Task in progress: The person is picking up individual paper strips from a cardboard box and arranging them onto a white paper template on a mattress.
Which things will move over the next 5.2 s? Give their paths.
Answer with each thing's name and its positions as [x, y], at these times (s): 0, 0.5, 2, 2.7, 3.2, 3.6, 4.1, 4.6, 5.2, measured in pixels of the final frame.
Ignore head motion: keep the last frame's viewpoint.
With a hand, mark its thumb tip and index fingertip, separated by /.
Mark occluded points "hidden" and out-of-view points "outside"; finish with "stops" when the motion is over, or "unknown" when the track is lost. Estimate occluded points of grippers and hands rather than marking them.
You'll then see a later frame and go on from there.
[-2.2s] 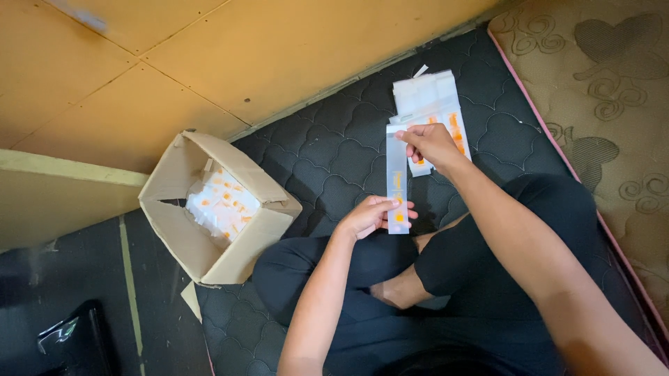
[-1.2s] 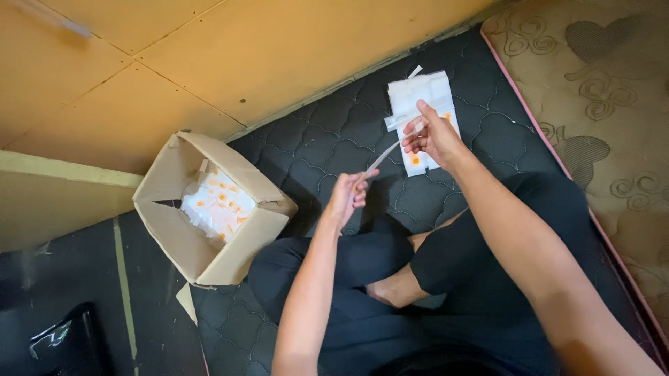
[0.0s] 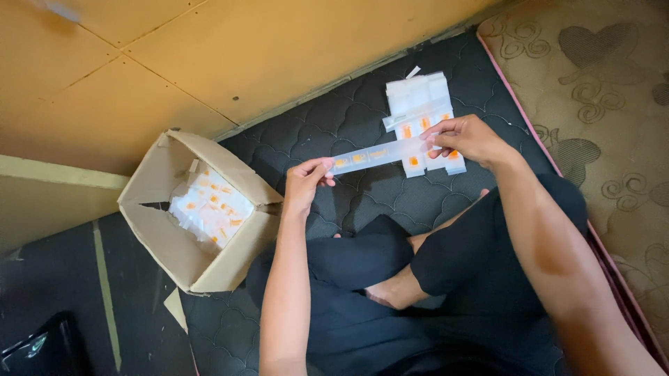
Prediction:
right hand: [435, 142]/[425, 138] [429, 146]/[420, 140] [426, 145]/[418, 134] [429, 130]/[422, 133] [428, 139]/[425, 127] [426, 140]/[428, 122] [428, 141]/[431, 125] stops

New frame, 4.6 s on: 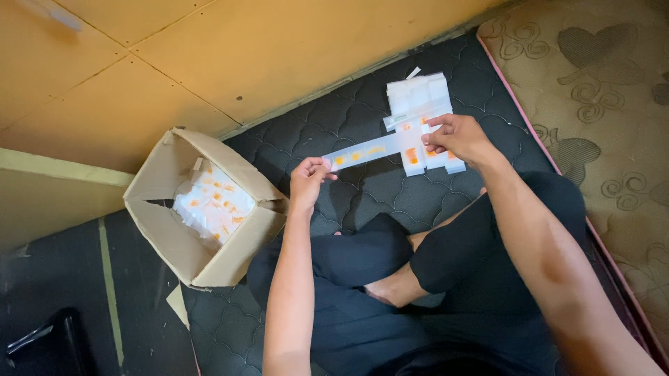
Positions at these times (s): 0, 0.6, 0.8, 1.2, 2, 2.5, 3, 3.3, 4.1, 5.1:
translucent strip with orange print: [375, 149] [376, 149] [375, 150] [381, 151] [375, 160] [372, 163] [371, 161] [372, 159] [366, 169] [351, 179]
left hand: [329, 165]/[328, 161] [329, 166]/[328, 162] [329, 166]/[328, 161] [337, 176]/[339, 171] [381, 216]/[381, 211] [382, 216]/[383, 210] [382, 217]/[383, 210] [380, 216]/[380, 212] [359, 176]/[359, 171] [331, 172]/[341, 151]
right hand: [427, 140]/[429, 126] [427, 140]/[430, 126] [427, 141]/[430, 126] [431, 135]/[431, 129] [367, 114]/[366, 109] [362, 120]/[360, 116] [361, 119]/[359, 115] [365, 115]/[364, 106] [383, 173]/[378, 172] [375, 224]/[372, 229]

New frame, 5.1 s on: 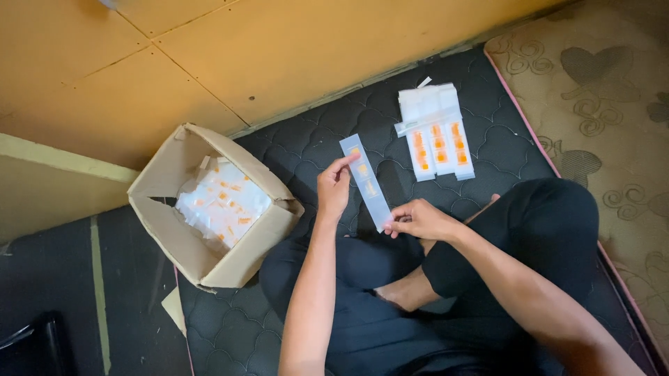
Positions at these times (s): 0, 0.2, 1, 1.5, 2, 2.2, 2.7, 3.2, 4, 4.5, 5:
translucent strip with orange print: [366, 183] [369, 187] [375, 193] [379, 190] [384, 188] [373, 151] [377, 149] [390, 151] [385, 154] [387, 141] [444, 130]
left hand: [346, 175]/[356, 155] [352, 172]/[357, 153] [356, 171]/[361, 159] [363, 166]/[367, 157] [376, 176]/[376, 171] [385, 189]/[384, 186] [386, 193]/[385, 198] [393, 198]/[393, 197] [396, 196]/[394, 193] [389, 192]/[388, 193] [401, 156]/[399, 149]
right hand: [388, 228]/[385, 233] [390, 232]/[388, 235] [401, 236]/[400, 238] [398, 231]/[400, 228] [389, 217]/[390, 216] [391, 129]/[370, 141] [375, 131]/[364, 119] [394, 141]/[382, 113] [386, 152]/[385, 148] [393, 143]/[390, 137] [441, 111]/[438, 105]

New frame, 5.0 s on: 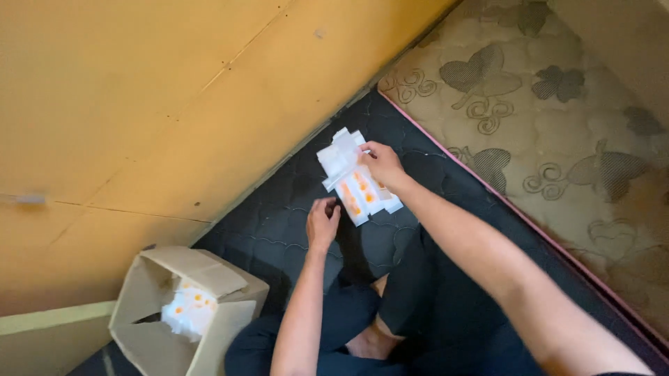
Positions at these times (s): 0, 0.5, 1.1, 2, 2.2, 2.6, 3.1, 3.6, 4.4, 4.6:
translucent strip with orange print: [370, 172] [385, 147] [392, 165] [387, 165] [386, 165] [387, 165] [387, 166] [391, 166] [385, 170] [385, 170]
left hand: [338, 209]/[336, 202] [357, 177]/[351, 164] [346, 168]/[348, 164] [347, 167]/[348, 163] [347, 167]/[348, 163] [348, 165]/[349, 160] [348, 161]/[346, 156] [359, 190]/[341, 190] [361, 191]/[345, 194] [365, 191]/[346, 194]
right hand: [360, 158]/[357, 152] [381, 147]/[382, 149] [395, 152]/[392, 152] [387, 160]/[389, 159] [386, 161]/[390, 157] [387, 162]/[388, 156] [384, 159]/[389, 157] [386, 154]/[390, 149] [380, 164]/[388, 159] [380, 164]/[389, 159]

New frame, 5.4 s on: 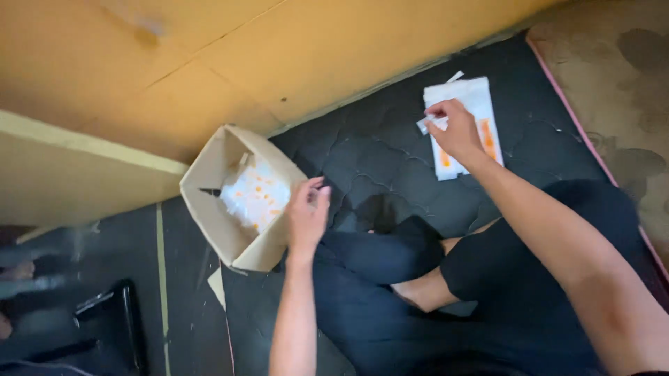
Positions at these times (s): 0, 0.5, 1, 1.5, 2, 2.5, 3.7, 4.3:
translucent strip with orange print: hidden hidden hidden hidden [252, 210] [222, 214] [374, 165] [393, 156]
left hand: [327, 190]/[323, 180] [209, 208]/[211, 206] [241, 211]/[244, 209] [261, 229]/[257, 208] [243, 209]/[250, 209] [216, 219]/[219, 220] [345, 178]/[347, 174] [360, 172]/[366, 168]
right hand: [426, 125]/[428, 112] [248, 190]/[247, 183] [242, 207]/[242, 209] [280, 221]/[277, 215] [256, 210]/[263, 208] [232, 210]/[237, 211] [427, 155]/[423, 148] [449, 143]/[447, 135]

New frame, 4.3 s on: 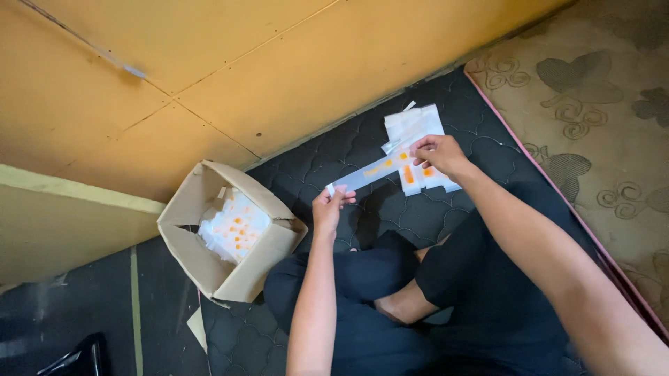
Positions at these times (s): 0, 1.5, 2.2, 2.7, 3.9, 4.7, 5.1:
translucent strip with orange print: [370, 172] [370, 169] [370, 170] [369, 170] [359, 178] [384, 163] [388, 169]
left hand: [341, 190]/[346, 186] [338, 186]/[341, 182] [338, 187]/[340, 182] [337, 186]/[340, 182] [366, 187]/[359, 177] [364, 187]/[361, 187] [352, 183]/[351, 179]
right hand: [418, 156]/[414, 149] [417, 157]/[414, 152] [418, 156]/[414, 152] [418, 157]/[414, 152] [368, 183]/[370, 180] [401, 152]/[402, 147] [415, 164]/[418, 159]

